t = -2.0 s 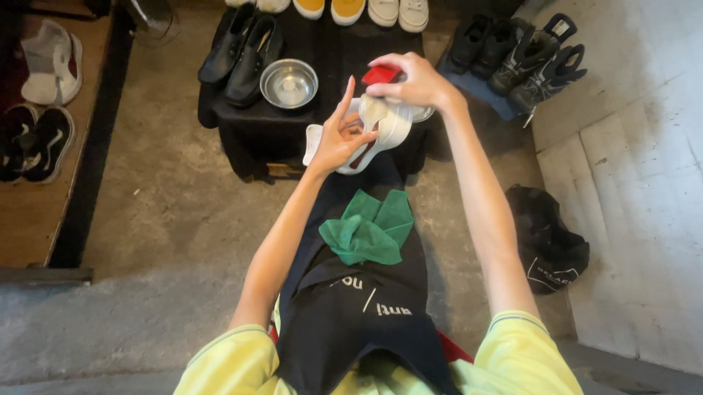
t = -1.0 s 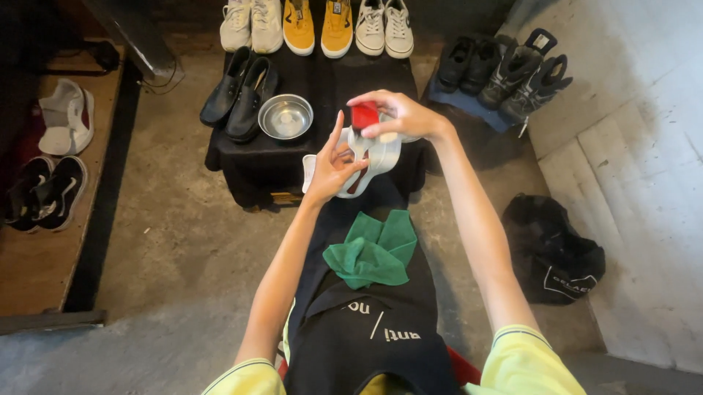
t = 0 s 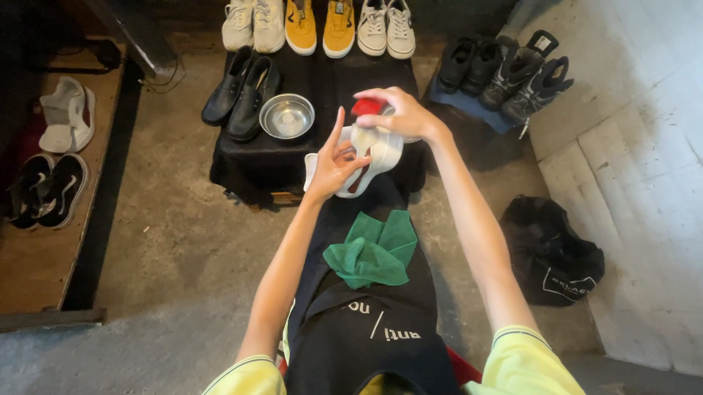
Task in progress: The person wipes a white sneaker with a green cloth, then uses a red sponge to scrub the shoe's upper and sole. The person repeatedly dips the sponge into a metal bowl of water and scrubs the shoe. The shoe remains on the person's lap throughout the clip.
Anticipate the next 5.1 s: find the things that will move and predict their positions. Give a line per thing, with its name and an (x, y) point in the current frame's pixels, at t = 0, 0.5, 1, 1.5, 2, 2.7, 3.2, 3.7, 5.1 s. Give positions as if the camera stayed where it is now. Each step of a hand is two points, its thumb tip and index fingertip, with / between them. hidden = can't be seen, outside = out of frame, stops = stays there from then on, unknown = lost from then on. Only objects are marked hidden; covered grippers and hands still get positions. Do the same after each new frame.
right hand: (356, 124)/(354, 96) (363, 113)/(364, 95) (356, 119)/(350, 103) (359, 129)/(342, 104) (357, 130)/(338, 105) (354, 115)/(346, 96) (353, 112)/(352, 94) (357, 118)/(354, 98) (354, 115)/(347, 102)

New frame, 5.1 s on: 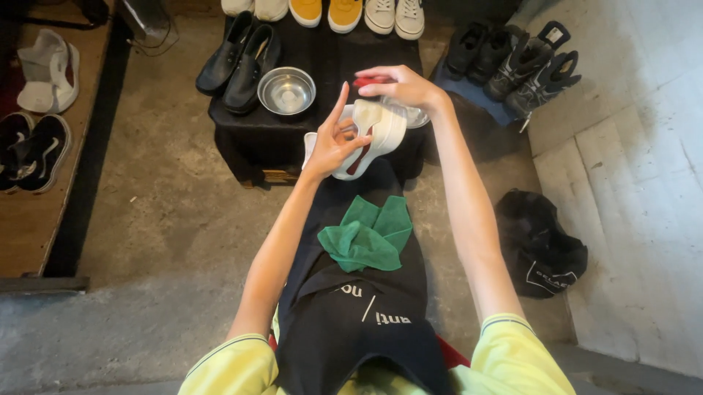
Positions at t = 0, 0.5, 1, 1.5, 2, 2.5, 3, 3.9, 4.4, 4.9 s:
white sneaker with dark red stripe: (364, 139) (361, 138) (360, 138) (360, 136) (358, 138) (354, 148) (353, 148) (357, 140) (354, 142) (350, 151)
red scrubbing brush: (370, 82) (376, 73) (384, 80) (384, 79) (378, 88) (372, 105) (368, 106) (368, 82) (358, 92) (359, 111)
left hand: (371, 137)/(344, 83) (370, 127)/(342, 75) (373, 125)/(350, 73) (370, 127)/(347, 75) (369, 129)/(350, 79) (363, 132)/(353, 91) (361, 134)/(354, 94) (363, 131)/(349, 86) (362, 125)/(343, 80) (358, 121)/(341, 79)
right hand: (360, 92)/(353, 77) (362, 107)/(366, 53) (374, 118)/(378, 59) (365, 114)/(381, 53) (365, 124)/(370, 70) (364, 143)/(363, 88) (360, 145)/(358, 88) (356, 118)/(357, 64) (355, 130)/(345, 75) (353, 149)/(346, 98)

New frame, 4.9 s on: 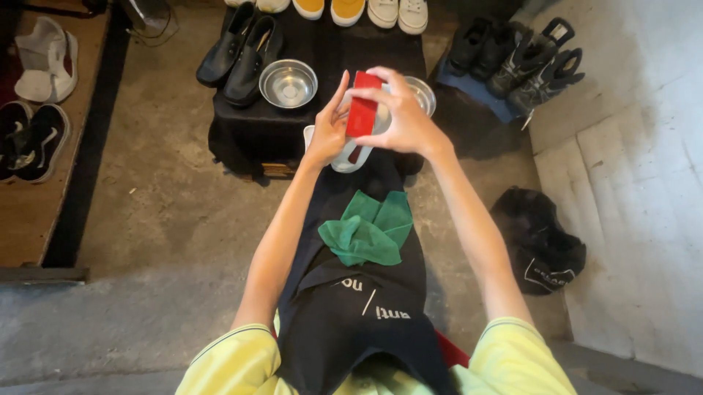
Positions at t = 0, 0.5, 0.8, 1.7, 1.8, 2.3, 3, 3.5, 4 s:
white sneaker with dark red stripe: (354, 146) (353, 144) (356, 142) (354, 142) (362, 130) (360, 132) (353, 143) (359, 133) (361, 132)
red scrubbing brush: (364, 105) (371, 95) (372, 96) (365, 96) (382, 65) (388, 76) (362, 94) (362, 82) (376, 73)
right hand: (356, 144)/(350, 92) (359, 133)/(363, 74) (359, 135)/(363, 77) (361, 128)/(359, 66) (367, 96)/(384, 41) (371, 111)/(385, 51) (355, 134)/(349, 79) (355, 107)/(351, 68) (368, 86)/(367, 56)

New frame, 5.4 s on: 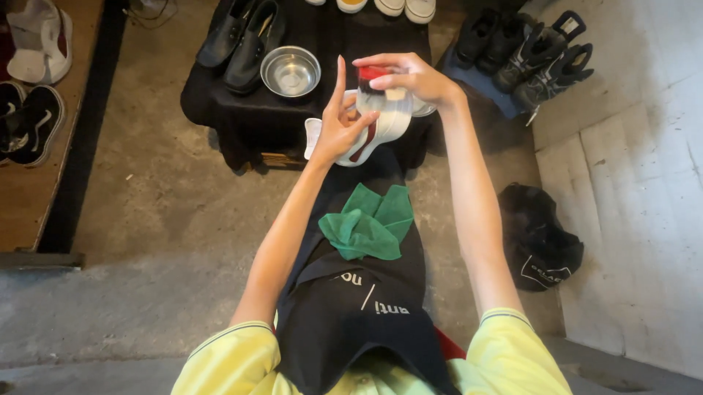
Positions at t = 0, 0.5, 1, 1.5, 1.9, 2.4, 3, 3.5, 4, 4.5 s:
red scrubbing brush: (373, 76) (373, 75) (372, 81) (370, 85) (390, 58) (392, 58) (374, 81) (387, 96) (383, 101) (382, 94)
left hand: (377, 111)/(337, 58) (381, 115)/(342, 60) (376, 108)/(340, 57) (377, 109)/(341, 54) (382, 102)/(340, 49) (381, 103)/(339, 50) (371, 111)/(341, 53) (381, 115)/(353, 56) (378, 115)/(358, 60) (383, 116)/(361, 60)
right hand: (373, 85)/(353, 64) (377, 83)/(357, 63) (373, 109)/(356, 62) (363, 119)/(359, 61) (371, 78)/(399, 31) (374, 86)/(400, 26) (360, 116)/(374, 51) (380, 134)/(381, 65) (380, 137)/(379, 69) (373, 133)/(378, 66)

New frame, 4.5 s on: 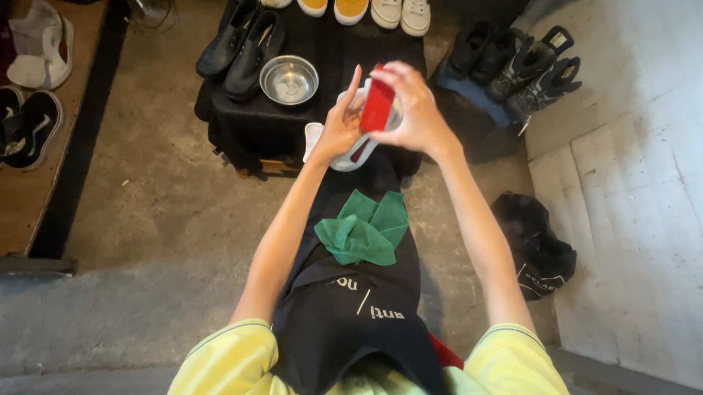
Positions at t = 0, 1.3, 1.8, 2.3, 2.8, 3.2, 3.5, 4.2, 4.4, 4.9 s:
white sneaker with dark red stripe: (358, 142) (362, 135) (363, 133) (359, 135) (358, 138) (354, 142) (351, 148) (361, 131) (357, 135) (365, 129)
red scrubbing brush: (379, 100) (389, 95) (390, 92) (377, 92) (380, 80) (369, 96) (360, 104) (385, 68) (369, 79) (371, 76)
left hand: (379, 121)/(359, 67) (376, 126)/(359, 76) (375, 128)/(365, 83) (371, 124)/(354, 74) (376, 125)/(350, 72) stops
right hand: (370, 138)/(375, 73) (382, 128)/(384, 69) (386, 127)/(381, 67) (364, 127)/(372, 67) (359, 105)/(385, 55) (355, 128)/(367, 71) (351, 140)/(357, 78) (365, 90)/(397, 34) (355, 113)/(369, 46) (368, 99)/(359, 58)

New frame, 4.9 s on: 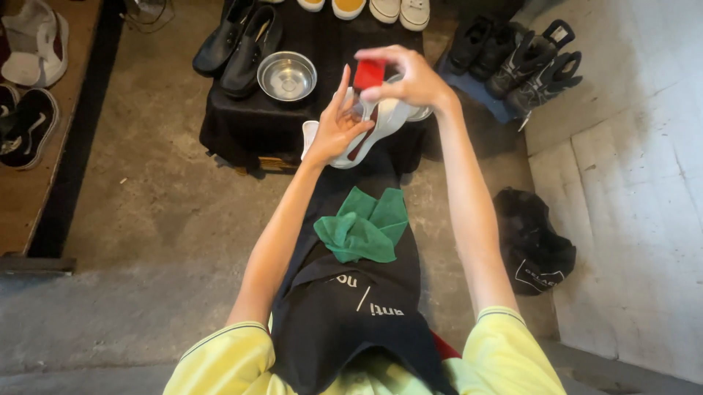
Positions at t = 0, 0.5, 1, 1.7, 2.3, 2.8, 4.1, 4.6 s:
red scrubbing brush: (369, 74) (373, 64) (376, 66) (378, 60) (370, 82) (382, 76) (397, 70) (395, 66)
right hand: (366, 96)/(356, 55) (365, 74)/(369, 56) (372, 76)/(372, 63) (365, 88)/(377, 32) (356, 118)/(379, 52) (364, 111)/(375, 49) (381, 105)/(395, 47) (373, 94)/(393, 41)

